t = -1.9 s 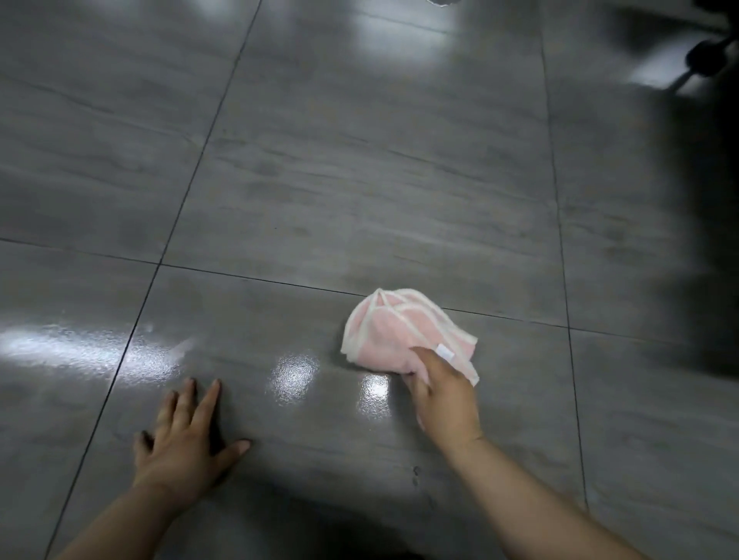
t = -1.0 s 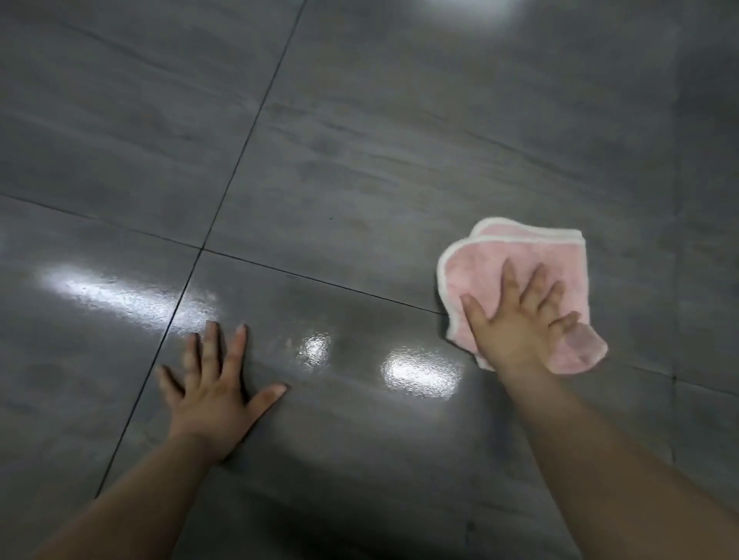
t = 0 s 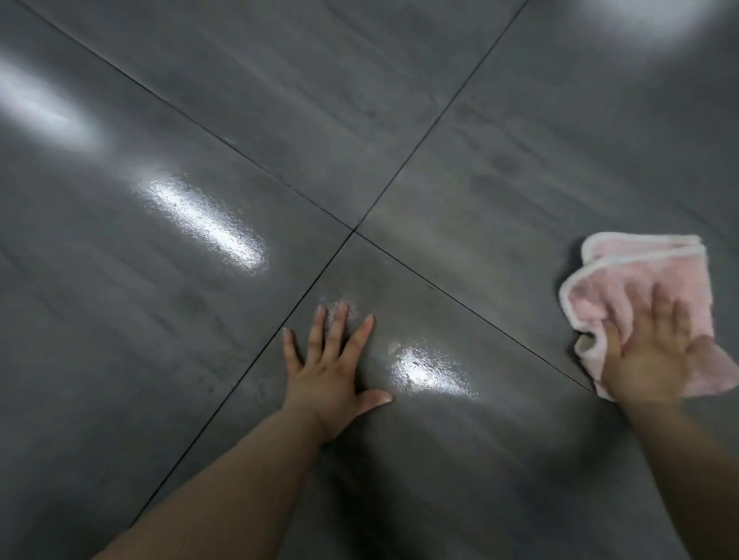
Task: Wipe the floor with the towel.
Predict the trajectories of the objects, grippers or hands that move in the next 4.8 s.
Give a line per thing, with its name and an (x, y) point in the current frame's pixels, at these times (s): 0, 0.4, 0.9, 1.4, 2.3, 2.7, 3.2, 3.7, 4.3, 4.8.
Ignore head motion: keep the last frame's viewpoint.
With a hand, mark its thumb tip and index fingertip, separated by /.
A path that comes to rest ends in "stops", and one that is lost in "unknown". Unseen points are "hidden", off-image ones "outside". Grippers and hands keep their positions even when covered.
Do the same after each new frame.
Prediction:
pink towel with white trim: (644, 314) (533, 394) (476, 434) (659, 499) (663, 445) (391, 403) (252, 278) (323, 398) (375, 418) (592, 449)
left hand: (404, 392)/(356, 307) (383, 371)/(359, 308) (395, 366)/(374, 309) (501, 411)/(457, 366) (318, 375)/(281, 335) (207, 361)/(175, 333) (200, 360)/(183, 333) (204, 355)/(183, 329) (213, 342)/(189, 309) (406, 362)/(378, 331)
right hand: (595, 306)/(629, 287) (506, 421)/(506, 377) (461, 470)/(471, 413) (608, 487)/(677, 463) (619, 460)/(637, 409) (386, 439)/(371, 381) (241, 305)/(242, 279) (338, 407)/(345, 357) (353, 463)/(347, 393) (533, 468)/(583, 402)

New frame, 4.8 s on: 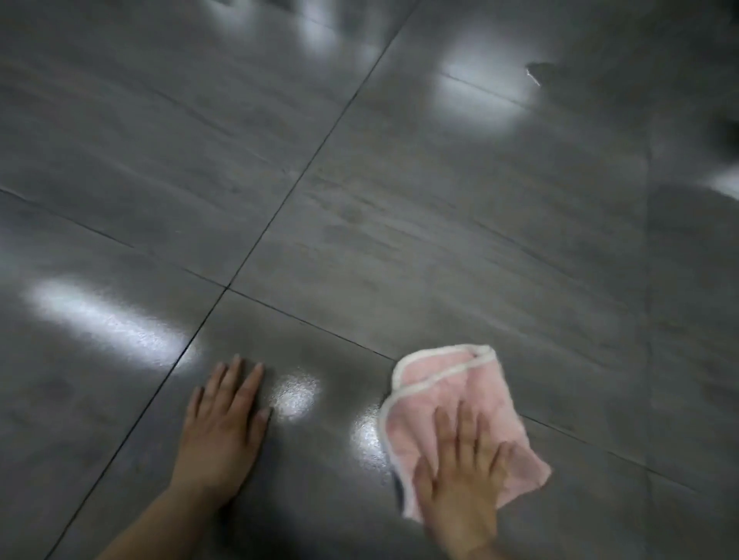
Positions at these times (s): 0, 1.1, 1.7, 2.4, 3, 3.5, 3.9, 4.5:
pink towel with white trim: (456, 430) (614, 472) (562, 434) hidden hidden hidden outside (228, 180)
left hand: (273, 389)/(259, 372) (320, 397)/(290, 339) (369, 400)/(347, 375) unknown
right hand: (419, 465)/(439, 390) (574, 478)/(615, 442) (546, 449)/(547, 441) unknown

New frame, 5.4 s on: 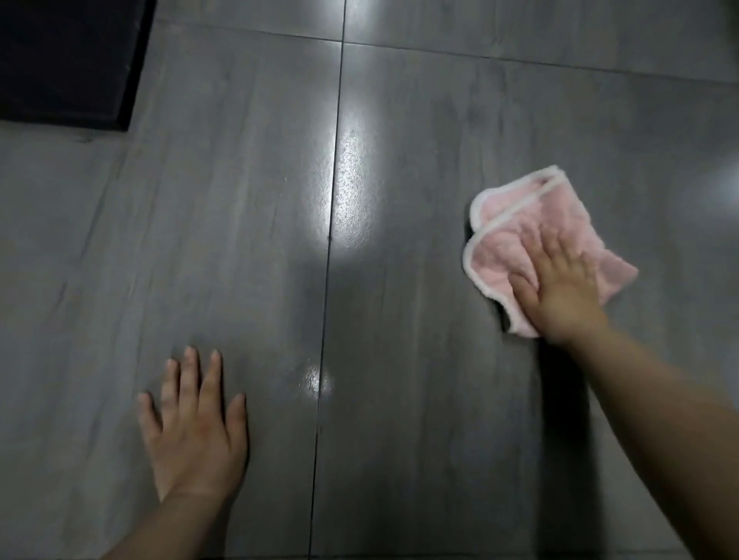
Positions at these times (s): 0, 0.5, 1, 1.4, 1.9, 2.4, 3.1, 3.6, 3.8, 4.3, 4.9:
pink towel with white trim: (543, 249) (424, 322) (370, 478) (432, 435) (519, 327) (524, 299) (327, 450) (623, 394) outside outside outside
left hand: (237, 392)/(214, 361) (238, 392)/(218, 362) (255, 389)/(229, 345) (280, 436)/(239, 355) (277, 435)/(241, 353) (282, 437)/(233, 352) (279, 405)/(268, 368) (378, 392)/(383, 372) (468, 376)/(480, 361) outside outside
right hand: (509, 276)/(518, 221) (414, 364)/(406, 314) (373, 484)/(366, 430) (386, 444)/(425, 393) (458, 317)/(509, 290) (469, 324)/(512, 275) (460, 386)/(447, 399) (675, 437)/(651, 380) outside outside outside

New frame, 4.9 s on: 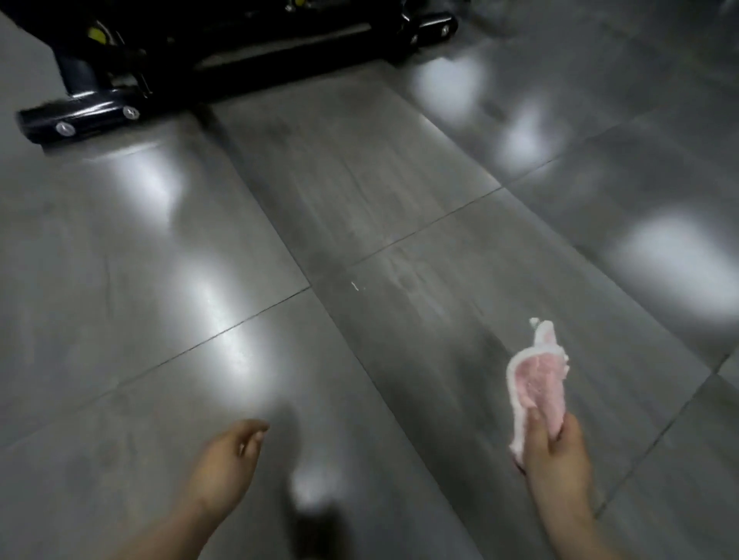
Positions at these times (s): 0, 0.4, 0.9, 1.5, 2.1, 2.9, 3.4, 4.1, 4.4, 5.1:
pink towel with white trim: (538, 393) (419, 342) (415, 289) (380, 309) (346, 329) (409, 285) (252, 311) (354, 280) (278, 367) (182, 325)
left hand: (257, 430)/(266, 422) (306, 323)/(297, 309) (304, 331)/(293, 333) (305, 332)/(292, 332) (268, 371)/(252, 362) (256, 360)/(241, 357) (222, 377)/(200, 374) (218, 370)/(195, 365) (214, 374)/(195, 363) (199, 374)/(194, 372)
right hand: (521, 402)/(527, 400) (400, 325)/(420, 319) (369, 294)/(367, 286) unknown

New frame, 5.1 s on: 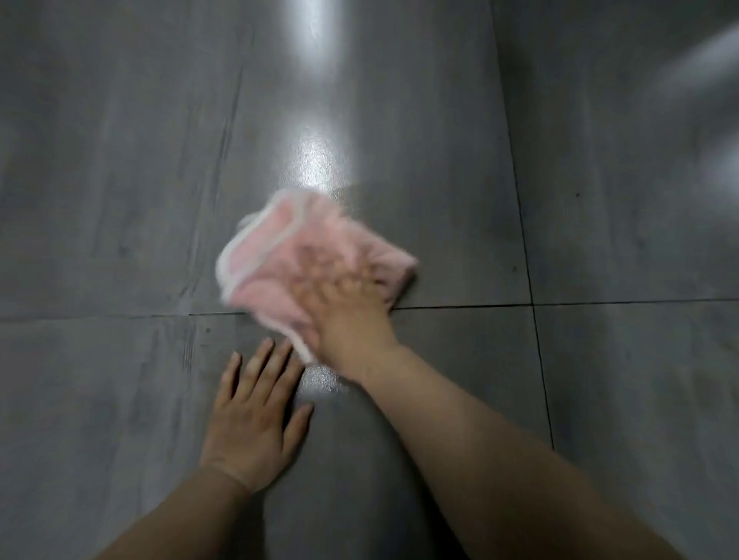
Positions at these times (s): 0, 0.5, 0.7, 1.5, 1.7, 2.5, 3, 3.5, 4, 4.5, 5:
pink towel with white trim: (309, 268) (382, 338) (511, 367) (436, 346) (280, 349) (495, 294) (586, 407) (562, 407) (475, 405) (503, 430) (526, 430)
left hand: (308, 383)/(298, 351) (306, 384)/(293, 356) (310, 385)/(295, 356) (227, 437)/(166, 385) (197, 511)/(158, 388) (214, 498)/(147, 392) (228, 455)/(170, 389) (225, 454)/(170, 390) (225, 453)/(169, 389) (425, 529)/(415, 460) (498, 501)/(483, 462)
right hand: (303, 317)/(309, 283) (357, 378)/(372, 325) (478, 415)/(482, 348) (385, 374)/(422, 312) (291, 392)/(284, 347) (452, 310)/(486, 266) (527, 421)/(580, 369) (517, 446)/(543, 380) (439, 463)/(449, 395) (511, 537)/(536, 498) (601, 481)/(604, 495)

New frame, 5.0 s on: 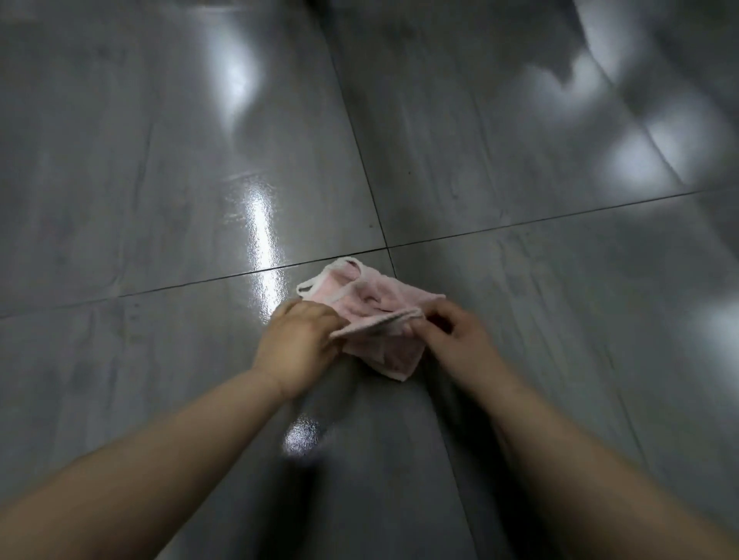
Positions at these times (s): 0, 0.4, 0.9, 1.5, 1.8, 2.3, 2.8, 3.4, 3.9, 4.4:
pink towel with white trim: (372, 314) (351, 190) (315, 396) (385, 298) (293, 226) (236, 211) (293, 320) (303, 354) (440, 322) outside
left hand: (342, 347)/(344, 341) (277, 16)/(303, 3) (284, 396)/(306, 380) (142, 329)/(103, 311) (139, 329)/(108, 322) (131, 338)/(110, 327) (133, 330)/(113, 306) (197, 370)/(157, 336) (286, 359)/(277, 335) (534, 352)/(539, 331)
right hand: (405, 319)/(404, 323) (464, 21)/(477, 15) (391, 368)/(397, 378) (346, 306)/(359, 287) (236, 235)/(253, 204) (192, 228)/(197, 202) (247, 350)/(256, 311) (268, 414)/(269, 367) (469, 354)/(445, 327) outside

